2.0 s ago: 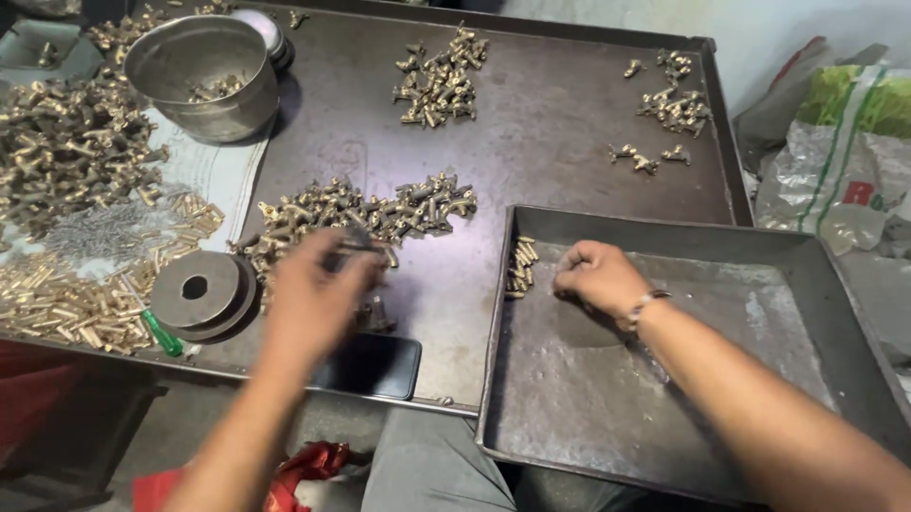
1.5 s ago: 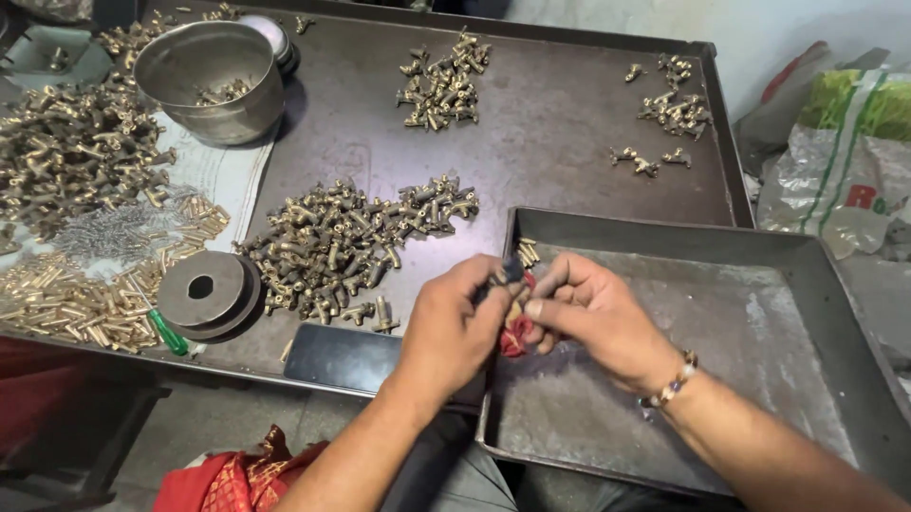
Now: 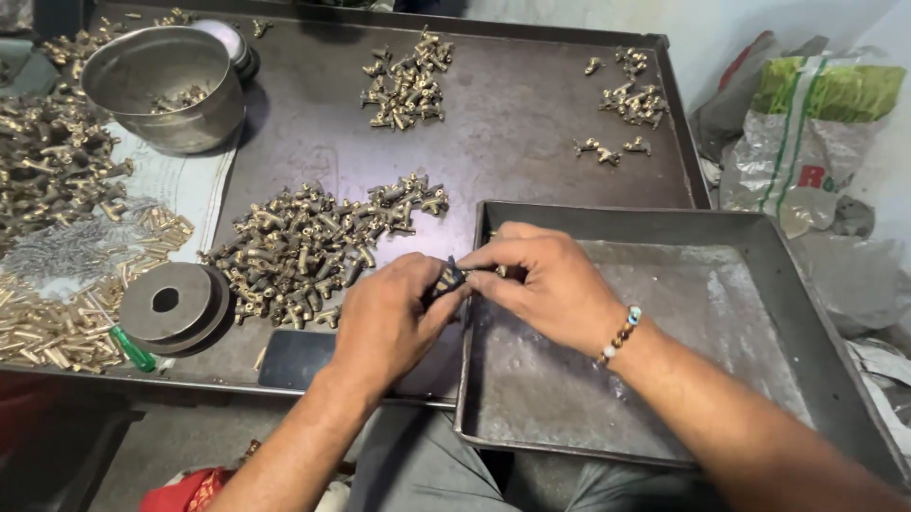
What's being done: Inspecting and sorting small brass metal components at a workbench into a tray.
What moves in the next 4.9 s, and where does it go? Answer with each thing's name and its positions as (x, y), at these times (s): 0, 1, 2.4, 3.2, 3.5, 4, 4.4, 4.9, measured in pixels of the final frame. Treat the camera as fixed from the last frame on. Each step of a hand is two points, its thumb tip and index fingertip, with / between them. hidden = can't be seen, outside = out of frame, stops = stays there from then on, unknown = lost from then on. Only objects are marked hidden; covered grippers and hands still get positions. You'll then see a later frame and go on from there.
red and dark blue cloth rag: (447, 280) hidden (495, 338) (339, 258) (440, 265) (477, 353) (453, 356) (236, 236)
small brass pin: hidden hidden (507, 318) (528, 294) (531, 275) (518, 292) hidden hidden
brass T-shaped fitting: hidden hidden hidden hidden (462, 232) (509, 297) (486, 291) hidden
left hand: (463, 296)/(442, 281) (287, 259)/(276, 237) (499, 294)/(491, 300) (398, 219)/(397, 220) (455, 234)/(435, 247) (499, 305)/(484, 310) (472, 303)/(456, 326) (323, 228)/(333, 219)
right hand: (479, 276)/(469, 261) (496, 291)/(500, 269) (532, 317)/(525, 309) (552, 292)/(546, 292) (545, 281)/(543, 268) (529, 298)/(526, 276) (512, 328)/(488, 289) (552, 254)/(549, 225)

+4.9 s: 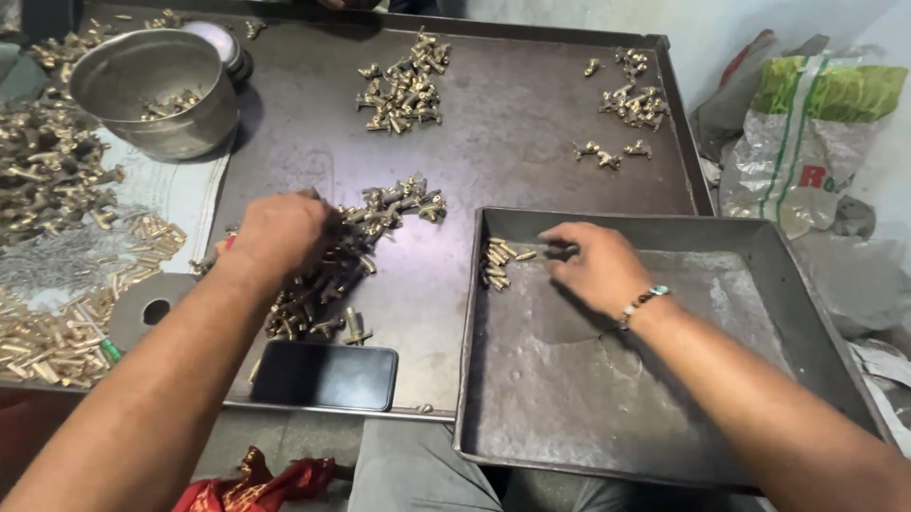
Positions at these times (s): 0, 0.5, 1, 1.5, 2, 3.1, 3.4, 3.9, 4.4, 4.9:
red and dark blue cloth rag: (228, 246) (470, 260) (498, 349) (373, 240) (472, 303) (377, 207) (357, 187) (377, 224) (491, 290) (524, 287)
small brass pin: hidden (526, 265) (519, 314) (555, 302) (537, 257) hidden hidden hidden hidden hidden
small brass pin: hidden hidden hidden hidden hidden hidden hidden hidden (576, 218) (588, 232)
left hand: (317, 237)/(327, 228) (465, 256)/(465, 226) (514, 285)/(501, 291) (438, 206)/(441, 204) (481, 261)/(486, 248) (331, 223)/(342, 210) (352, 204)/(350, 186) (450, 198)/(442, 193) (496, 258)/(493, 232) (548, 285)/(525, 287)
right hand: (551, 266)/(547, 236) (536, 272)/(533, 269) (537, 326)/(541, 315) (570, 317)/(567, 297) (553, 269)/(550, 247) (516, 253)/(516, 235) (518, 258)/(526, 247) (541, 255)/(543, 254) (587, 228)/(569, 229) (556, 301)/(546, 300)

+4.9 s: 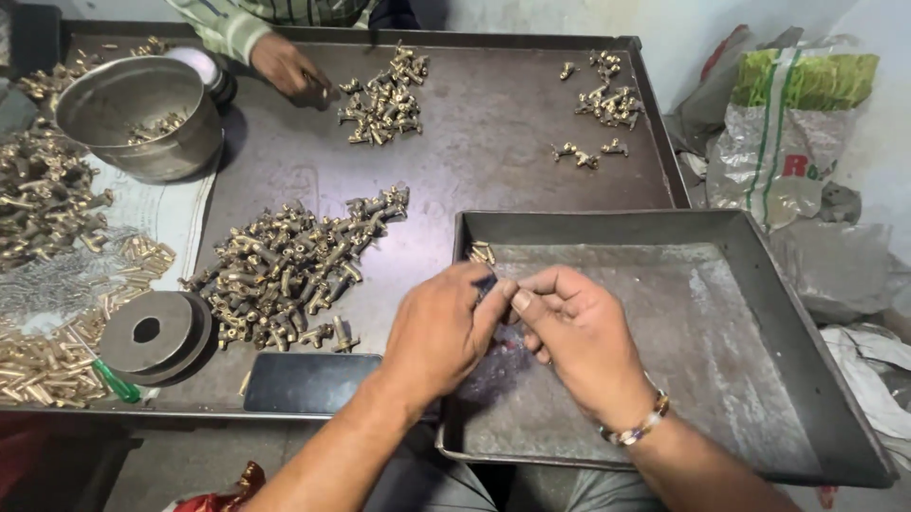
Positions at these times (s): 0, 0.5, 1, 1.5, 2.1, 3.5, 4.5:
red and dark blue cloth rag: (487, 290) (496, 341) (493, 371) (469, 365) (450, 356) (350, 300) (303, 261)
small brass pin: (550, 234) (562, 249) (537, 295) (529, 311) hidden hidden hidden
brass T-shaped fitting: hidden (557, 316) (528, 326) (518, 314) (490, 317) hidden hidden
left hand: (508, 287)/(488, 290) (537, 343)/(519, 306) (528, 341)/(522, 314) (500, 328)/(489, 308) (480, 331)/(471, 313) (362, 295)/(361, 278) (366, 227)/(374, 224)
right hand: (520, 302)/(512, 302) (583, 260)/(568, 253) (560, 303)/(551, 285) (543, 318)/(537, 304) (511, 331)/(518, 316) (490, 271)/(495, 246) (523, 310)/(511, 299)

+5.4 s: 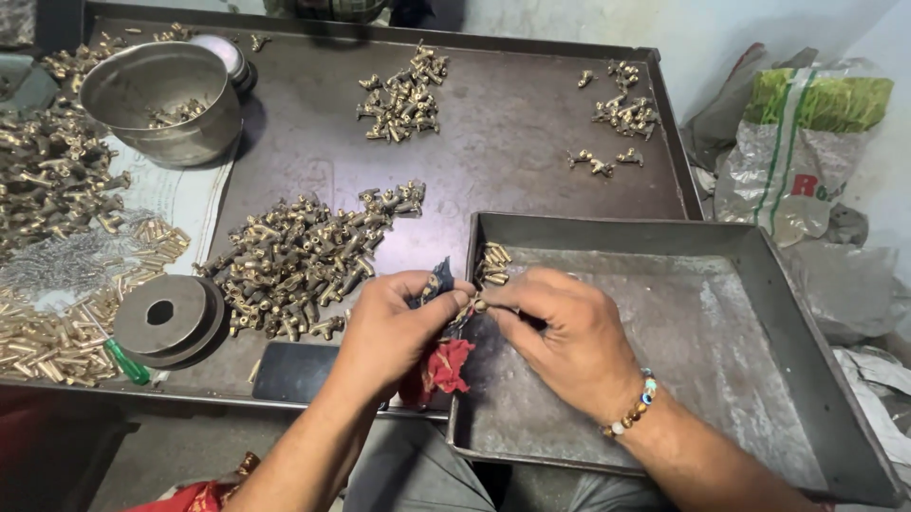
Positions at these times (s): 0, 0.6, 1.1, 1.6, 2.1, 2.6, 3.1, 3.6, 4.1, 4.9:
red and dark blue cloth rag: (443, 356) (432, 368) (429, 371) (397, 272) (377, 290) (500, 266) (383, 216) (313, 251) (410, 243) (473, 337)
brass T-shaped fitting: hidden hidden hidden hidden hidden hidden hidden hidden (436, 215) (503, 302)
left hand: (461, 296)/(469, 294) (449, 309)/(457, 306) (447, 310)/(457, 308) (378, 288)/(387, 276) (380, 250)/(373, 231) (494, 277)/(492, 267) (392, 225)/(388, 208) (370, 214)/(373, 212) (429, 228)/(416, 219) (492, 314)/(491, 297)
right hand: (501, 312)/(493, 290) (485, 326)/(478, 307) (479, 325)/(466, 301) (515, 279)/(517, 264) (505, 284)/(513, 273) (510, 298)/(517, 297) (548, 287)/(539, 275) (549, 295)/(537, 291) (556, 287)/(543, 279) (515, 314)/(511, 280)

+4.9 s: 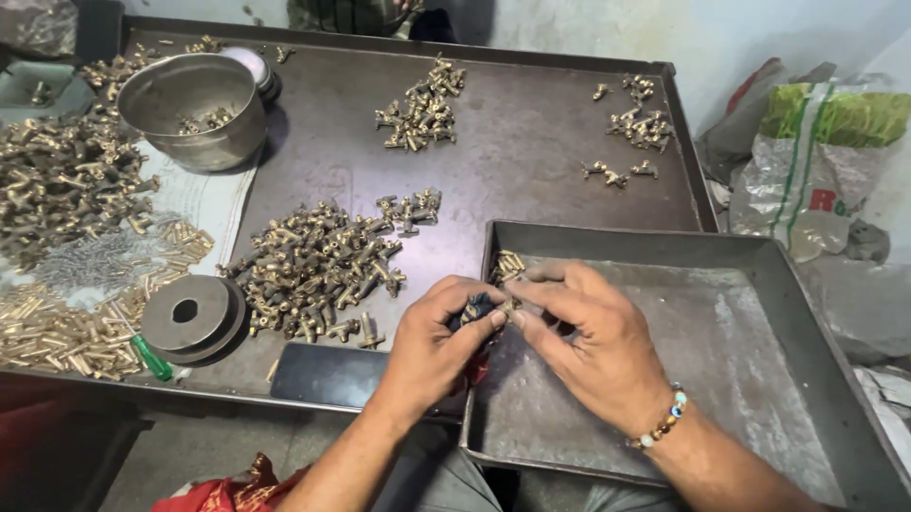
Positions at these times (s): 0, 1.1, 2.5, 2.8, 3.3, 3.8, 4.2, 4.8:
red and dark blue cloth rag: (478, 341) (429, 277) (357, 236) (449, 232) (475, 300) (415, 267) (317, 273) (403, 305)
small brass pin: hidden hidden (548, 293) (542, 261) (522, 273) hidden hidden hidden
brass T-shaped fitting: hidden hidden hidden (482, 221) (513, 276) (438, 253) hidden hidden
left hand: (497, 319)/(497, 302) (432, 233)/(439, 219) (409, 203)/(411, 204) (472, 228)/(466, 212) (505, 296)/(502, 273) (438, 267)/(431, 251) (383, 258)/(393, 255) (414, 272)/(422, 256)
right hand: (521, 318)/(516, 285) (519, 281)/(524, 272) (567, 300)/(557, 288) (562, 266)/(564, 247) (532, 281)/(532, 263) (542, 269)/(541, 236) (524, 272)/(520, 257) (524, 276)/(525, 263)

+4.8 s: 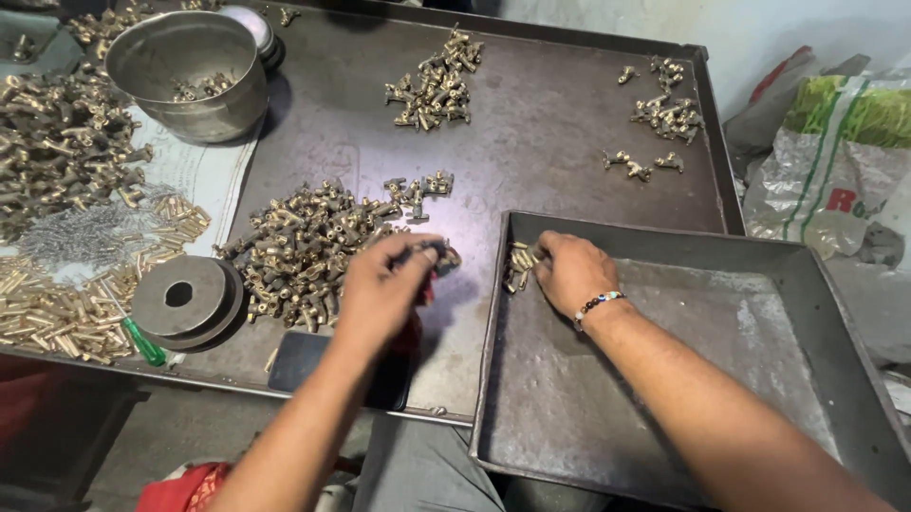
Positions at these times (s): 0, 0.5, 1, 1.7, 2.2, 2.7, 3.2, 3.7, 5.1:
red and dark blue cloth rag: (417, 292) (474, 277) (447, 228) (422, 181) (484, 296) (418, 239) (399, 217) (479, 290) hidden
small brass pin: hidden (529, 277) (533, 310) (565, 275) (549, 263) hidden hidden hidden hidden
small brass pin: hidden hidden hidden hidden hidden hidden hidden (533, 270) (575, 281)
brass T-shaped fitting: hidden hidden hidden hidden (535, 261) (440, 248) hidden hidden hidden
left hand: (431, 258)/(439, 241) (471, 278)/(465, 256) (489, 278)/(466, 280) (420, 193)/(423, 186) (516, 268)/(517, 268) (427, 241)/(430, 225) (400, 236)/(392, 216) (494, 256)/(502, 240) (429, 175)/(426, 175)
right hand: (543, 266)/(545, 252) (548, 276)/(540, 274) (557, 320)/(550, 306) (586, 287)/(582, 268) (559, 275)/(558, 259) (562, 265)/(576, 225) (532, 260)/(539, 249) (547, 258)/(537, 253) (597, 293)/(589, 278)

